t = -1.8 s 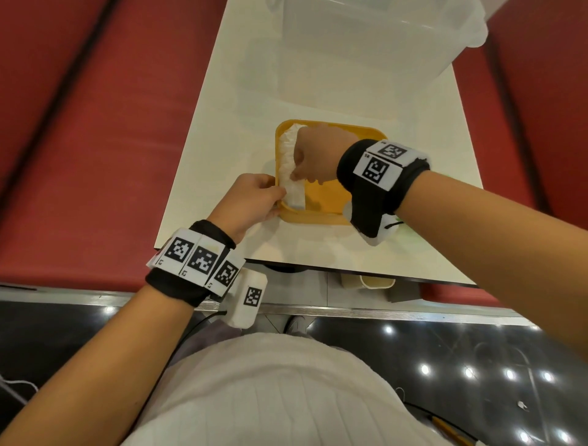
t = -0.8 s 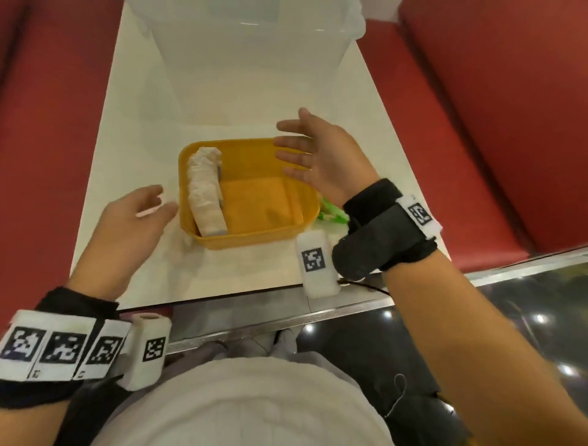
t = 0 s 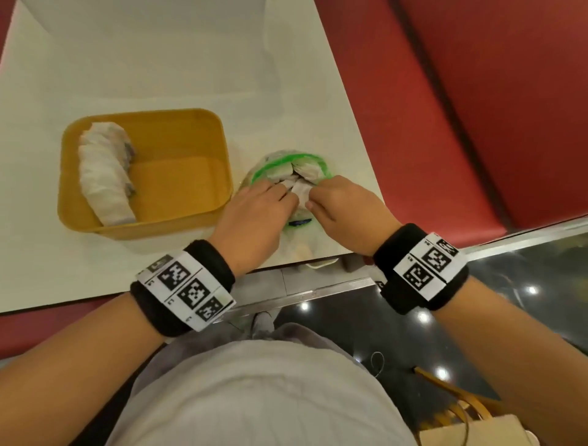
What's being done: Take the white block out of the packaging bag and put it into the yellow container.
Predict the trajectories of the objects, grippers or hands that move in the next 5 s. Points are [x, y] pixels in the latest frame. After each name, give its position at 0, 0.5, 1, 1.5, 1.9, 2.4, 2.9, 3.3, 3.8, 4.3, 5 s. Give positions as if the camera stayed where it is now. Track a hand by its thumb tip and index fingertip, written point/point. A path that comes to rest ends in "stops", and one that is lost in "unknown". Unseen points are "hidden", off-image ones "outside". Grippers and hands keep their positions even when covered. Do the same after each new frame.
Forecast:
bunch of white blocks: hidden hidden [321, 167] [342, 141] [295, 128] [257, 173] [239, 165] [257, 169] [231, 202] [119, 216] outside
white block: hidden hidden hidden hidden hidden hidden [338, 123] [270, 133] [251, 178] [178, 183] [110, 171]
left hand: [272, 216]/[286, 215] [269, 215]/[291, 213] [277, 206]/[301, 199] [311, 172]/[296, 131] [321, 136]/[328, 131] [260, 132]/[290, 158] [237, 130]/[268, 139] [234, 102]/[290, 135] [252, 189]/[267, 190] [132, 210]/[146, 210] outside/[18, 183]
right hand: [309, 200]/[318, 209] [341, 181]/[337, 182] [330, 159]/[332, 163] [356, 123]/[352, 119] [311, 99]/[299, 86] [317, 162]/[327, 173] [349, 108]/[347, 115] [273, 124]/[269, 130] [243, 167]/[252, 165] [188, 161]/[174, 160] [111, 162]/[95, 144]

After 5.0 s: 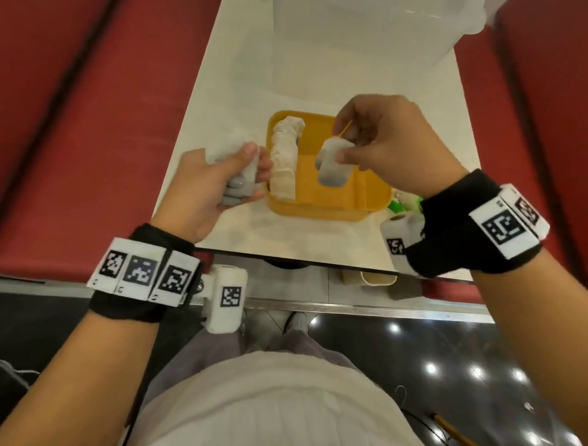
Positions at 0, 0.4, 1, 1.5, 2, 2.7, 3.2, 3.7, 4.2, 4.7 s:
bunch of white blocks: [235, 173] [232, 186] [240, 184] [242, 182] [242, 176] [253, 176] [252, 174] stops
white block: [334, 162] [298, 191] [283, 182] [283, 181] [283, 183] [288, 189] [293, 189] [293, 189] [289, 182] [287, 180]
left hand: [253, 144]/[265, 154] [250, 165]/[258, 171] [255, 164]/[264, 169] [259, 166]/[266, 174] [261, 161]/[265, 172] [273, 164]/[272, 171] [277, 161]/[268, 176] [277, 159]/[269, 173] [275, 159]/[271, 168] [273, 159]/[271, 168]
right hand: [339, 155]/[334, 139] [300, 191]/[298, 187] [288, 172]/[296, 170] [288, 163]/[285, 170] [275, 164]/[284, 170] [296, 193]/[283, 199] [302, 187]/[282, 194] [302, 187]/[288, 196] [291, 183]/[279, 186] [289, 173]/[290, 171]

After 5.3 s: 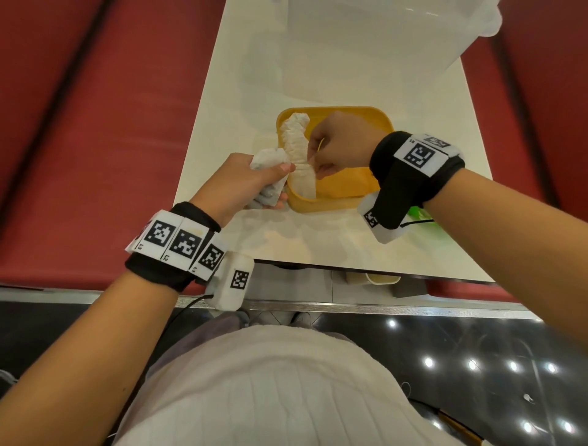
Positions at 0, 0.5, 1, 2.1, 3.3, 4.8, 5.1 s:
bunch of white blocks: [269, 176] [296, 139] [373, 135] [357, 147] [335, 156] [327, 146] [327, 141]
white block: hidden hidden hidden [390, 154] [368, 149] [374, 141] [386, 122]
left hand: [290, 164]/[286, 173] [297, 121]/[326, 136] [390, 123]/[400, 130] [375, 141]/[377, 135] [355, 146]/[358, 142] [344, 140]/[337, 134] [343, 133]/[338, 127]
right hand: [316, 159]/[311, 162] [361, 98]/[353, 109] [394, 127]/[404, 121] [393, 135]/[397, 134] [367, 134]/[371, 125] [376, 121]/[373, 130] [394, 112]/[396, 110]

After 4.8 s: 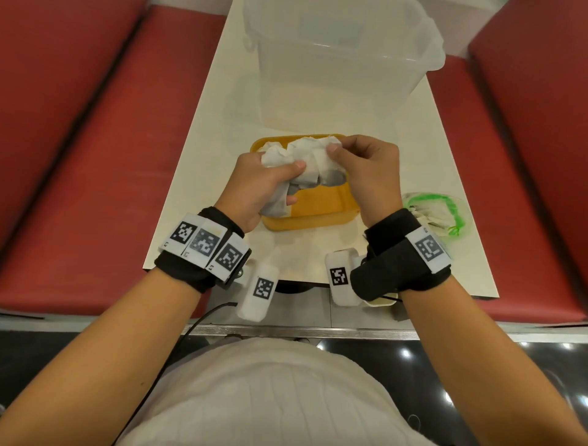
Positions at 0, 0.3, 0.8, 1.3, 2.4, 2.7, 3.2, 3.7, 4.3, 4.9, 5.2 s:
bunch of white blocks: [288, 169] [289, 165] [284, 164] [276, 153] [240, 187] [239, 189] [237, 187] [238, 187] [227, 180] [290, 146] [289, 145]
white block: [331, 163] [335, 143] [316, 147] [319, 147] [292, 162] [290, 157] [291, 157] [287, 158] [279, 149] stops
left hand: [303, 163]/[298, 158] [302, 157]/[299, 153] [308, 145]/[306, 149] [297, 136]/[293, 140] [266, 188]/[257, 182] [265, 189]/[255, 184] [263, 186]/[255, 184] [264, 187]/[256, 186] [232, 149]/[244, 151] [281, 112]/[304, 120] [294, 127]/[303, 138]
right hand: [331, 146]/[328, 153] [340, 137]/[341, 135] [323, 137]/[326, 132] [325, 138]/[329, 133] [305, 156]/[302, 151] [302, 148]/[302, 143] [289, 149]/[304, 146] [285, 147]/[300, 156] [293, 122]/[301, 132] [290, 169]/[302, 171] [332, 144]/[337, 150]

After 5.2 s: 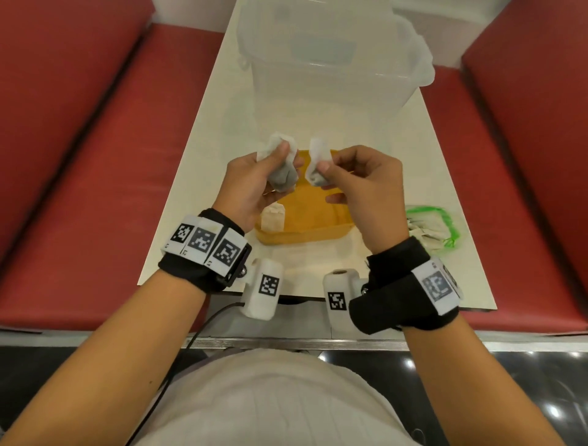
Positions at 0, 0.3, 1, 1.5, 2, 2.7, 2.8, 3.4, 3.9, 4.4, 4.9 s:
bunch of white blocks: [281, 163] [302, 167] [308, 173] [303, 186] [296, 175] [293, 193] [290, 189] [291, 187] [290, 189] [291, 192] [287, 186]
left hand: [286, 145]/[295, 155] [290, 140]/[318, 157] [303, 167]/[320, 167] [282, 151]/[306, 159] [314, 192]/[318, 169] [268, 218]/[247, 184] [269, 217]/[249, 184] [267, 216]/[254, 185] [266, 215]/[251, 185] [263, 213]/[251, 186] [260, 213]/[251, 186]
right hand: [323, 162]/[327, 167] [307, 161]/[318, 175] [320, 148]/[323, 150] [302, 170]/[303, 165] [291, 163]/[295, 148] [293, 184]/[289, 177] [293, 178]/[288, 172] [296, 177]/[312, 165] [304, 167]/[305, 168] [299, 190]/[298, 182] [293, 176]/[300, 168]

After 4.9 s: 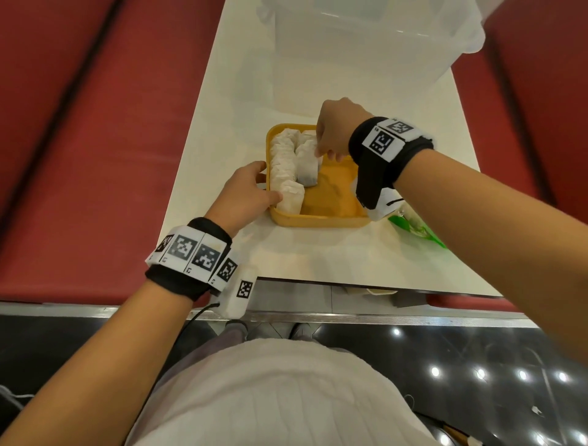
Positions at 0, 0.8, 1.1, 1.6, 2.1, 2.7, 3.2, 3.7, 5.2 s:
white block: hidden hidden hidden hidden hidden [491, 223] [510, 229] [420, 230] [442, 219]
left hand: [281, 192]/[269, 161] [285, 188]/[271, 164] [290, 147]/[288, 114] [428, 248]/[444, 237] [418, 244]/[436, 250] [457, 256]/[472, 230] [525, 239]/[534, 229] [434, 215]/[446, 226] [456, 218]/[474, 213]
right hand: [315, 152]/[324, 143] [338, 132]/[340, 138] [530, 131]/[516, 132] [466, 237]/[454, 218] [462, 249]/[455, 226] [516, 220]/[511, 225] [538, 210]/[530, 210] [444, 243]/[436, 242] [467, 246]/[490, 266]

